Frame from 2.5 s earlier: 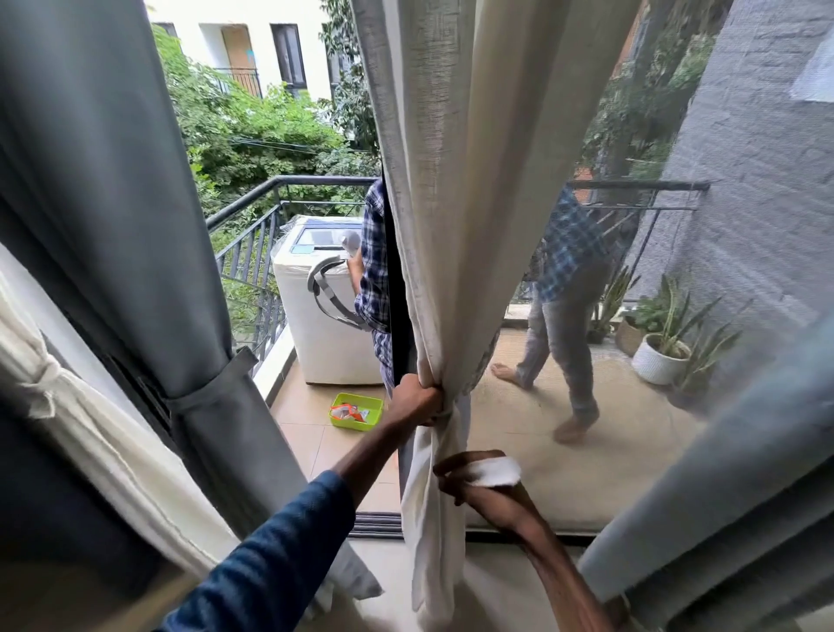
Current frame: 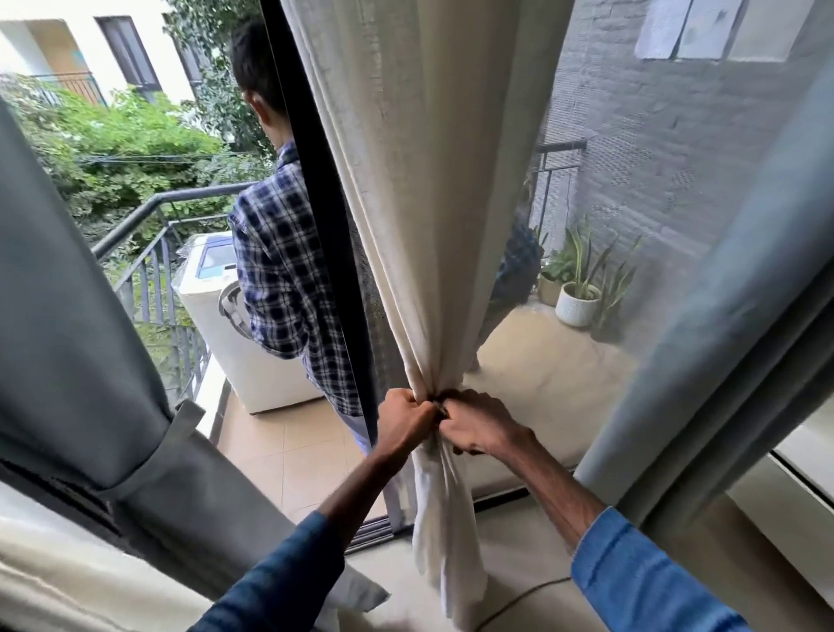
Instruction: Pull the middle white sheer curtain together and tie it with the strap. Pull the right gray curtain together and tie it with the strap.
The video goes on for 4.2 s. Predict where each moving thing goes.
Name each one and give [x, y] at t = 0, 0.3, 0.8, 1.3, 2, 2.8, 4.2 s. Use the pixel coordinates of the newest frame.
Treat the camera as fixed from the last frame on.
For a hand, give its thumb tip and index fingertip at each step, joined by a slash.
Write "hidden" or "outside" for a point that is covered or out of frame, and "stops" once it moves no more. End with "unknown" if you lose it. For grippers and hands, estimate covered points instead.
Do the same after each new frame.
white sheer curtain: hidden [434, 279] [431, 284] [428, 290] [430, 297] [430, 291] hidden
white fabric tie strap: hidden [436, 410] [438, 413] [440, 417] [443, 435] [458, 429] hidden

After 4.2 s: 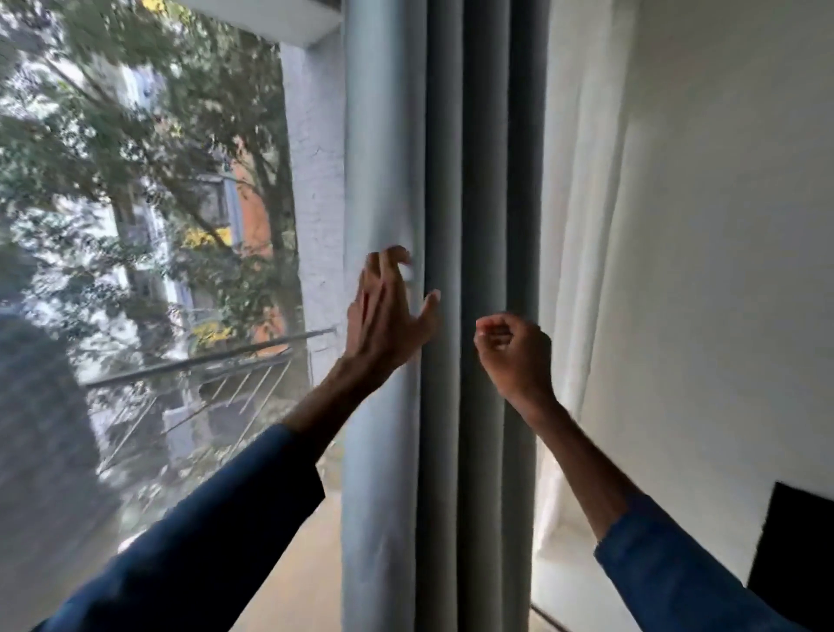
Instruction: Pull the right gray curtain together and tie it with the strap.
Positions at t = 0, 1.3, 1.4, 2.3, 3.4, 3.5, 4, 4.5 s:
gray curtain: [443, 319] [429, 56] [427, 49] [446, 47] [456, 58] [451, 58] [441, 73] [421, 103]
left hand: [438, 294]/[410, 262] outside outside outside outside outside outside [421, 24]/outside
right hand: [482, 337]/[480, 330] outside outside outside outside [503, 6]/[535, 19] outside [438, 15]/[457, 34]

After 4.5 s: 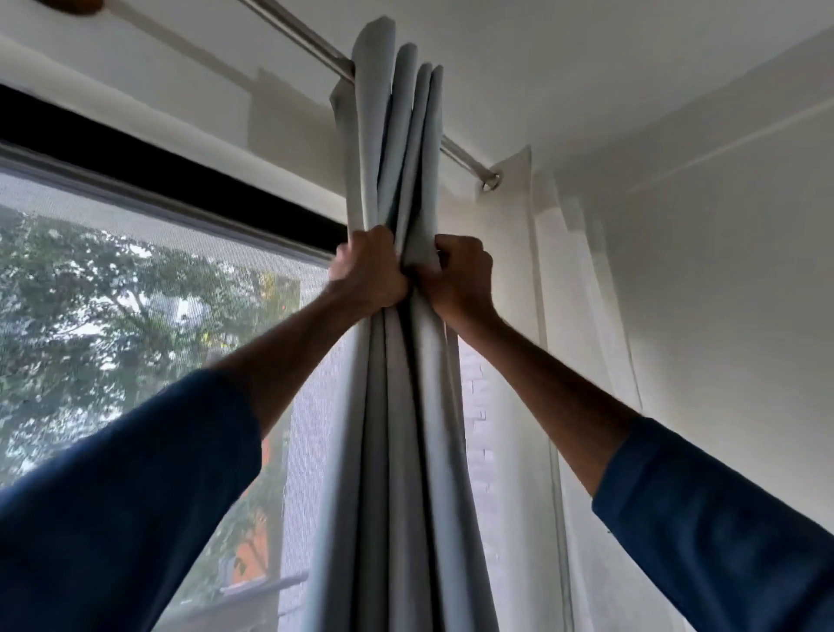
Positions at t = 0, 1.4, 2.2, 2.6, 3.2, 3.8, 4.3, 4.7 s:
gray curtain: [397, 352] outside outside outside outside outside outside outside
left hand: [396, 275]/[386, 249] outside outside outside outside outside outside outside
right hand: [413, 267]/[436, 282] outside outside outside outside outside outside outside

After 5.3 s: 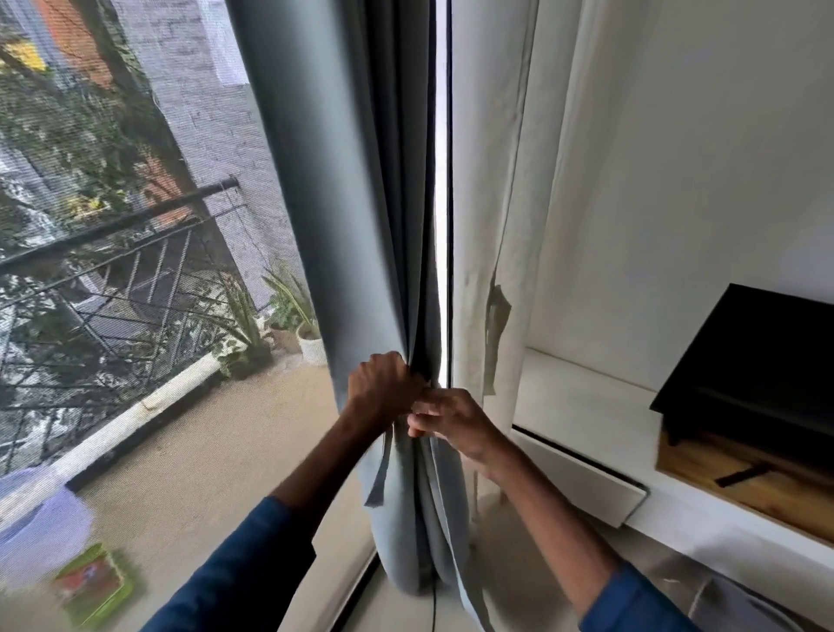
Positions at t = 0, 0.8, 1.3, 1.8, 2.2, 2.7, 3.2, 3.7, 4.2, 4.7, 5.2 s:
gray curtain: [371, 267] [376, 275] [380, 277] [417, 273] [413, 282] [390, 291] [375, 280] [371, 272] [390, 270] [405, 270] [401, 266]
gray fabric tie strap: [384, 463] [386, 408] [382, 398] [419, 427] [420, 428] [425, 418] [446, 365] [429, 422] [410, 384] [405, 404] [411, 403]
left hand: [409, 371]/[393, 373] [414, 403]/[371, 426] [319, 381]/[320, 372] [400, 398]/[415, 386] [453, 426]/[456, 396] [413, 429]/[430, 406] [404, 357]/[401, 342] [388, 343]/[359, 352] [396, 388]/[380, 395] [389, 402]/[397, 408] [399, 393]/[403, 404]
right hand: [410, 423]/[405, 412] [402, 402]/[409, 412] [406, 429]/[414, 398] [420, 446]/[413, 416] [416, 432]/[410, 426] [442, 381]/[431, 401] [496, 358]/[489, 360] [451, 440]/[434, 421] [405, 381]/[414, 378] [402, 389]/[399, 374] [411, 381]/[413, 370]

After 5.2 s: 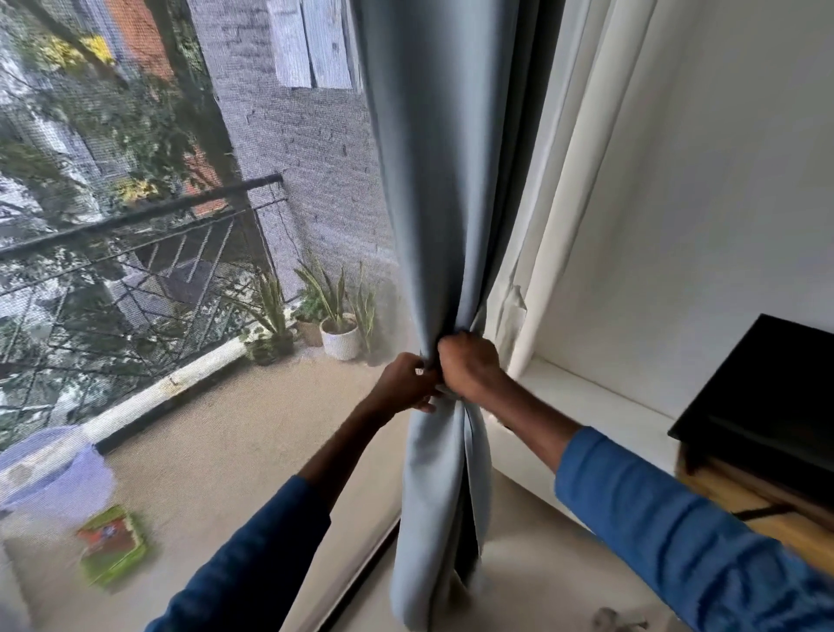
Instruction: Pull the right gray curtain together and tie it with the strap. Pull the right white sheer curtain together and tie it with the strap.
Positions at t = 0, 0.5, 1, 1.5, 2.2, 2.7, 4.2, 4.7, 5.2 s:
gray curtain: [446, 261] [436, 259] [433, 256] outside stops
gray fabric tie strap: [443, 388] [433, 391] [441, 347] [427, 345] hidden hidden hidden hidden hidden
white sheer curtain: [547, 228] [547, 228] [547, 228] [547, 228] [547, 228] [547, 228] outside outside outside
left hand: [433, 377]/[436, 389] [416, 368]/[421, 382] [424, 345]/[421, 341] [495, 310]/[502, 295] outside outside outside outside outside
right hand: [445, 367]/[447, 359] [431, 377]/[436, 388] [478, 343]/[458, 339] [541, 327]/[526, 324] [623, 25]/[625, 17] outside outside outside outside

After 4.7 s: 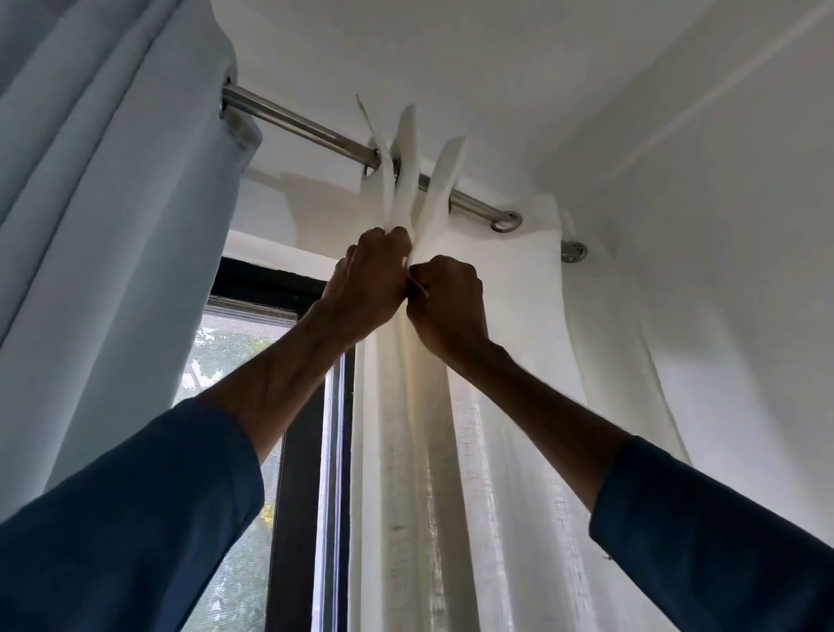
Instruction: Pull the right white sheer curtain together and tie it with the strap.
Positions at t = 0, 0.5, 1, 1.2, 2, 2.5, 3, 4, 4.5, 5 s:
white sheer curtain: [482, 404] [484, 401] [477, 400] [468, 405] [468, 420] [466, 424] [410, 425] outside outside outside
left hand: [397, 260]/[404, 248] [408, 279]/[397, 281] [394, 275]/[384, 286] [410, 274]/[398, 279] [458, 264]/[422, 297] [395, 307]/[384, 310] [397, 316]/[391, 314] outside outside outside
right hand: [424, 287]/[425, 311] [503, 309]/[514, 305] [516, 326]/[535, 345] [429, 316]/[430, 338] [431, 327]/[445, 349] [525, 359]/[569, 379] [414, 339]/[422, 355] outside outside outside

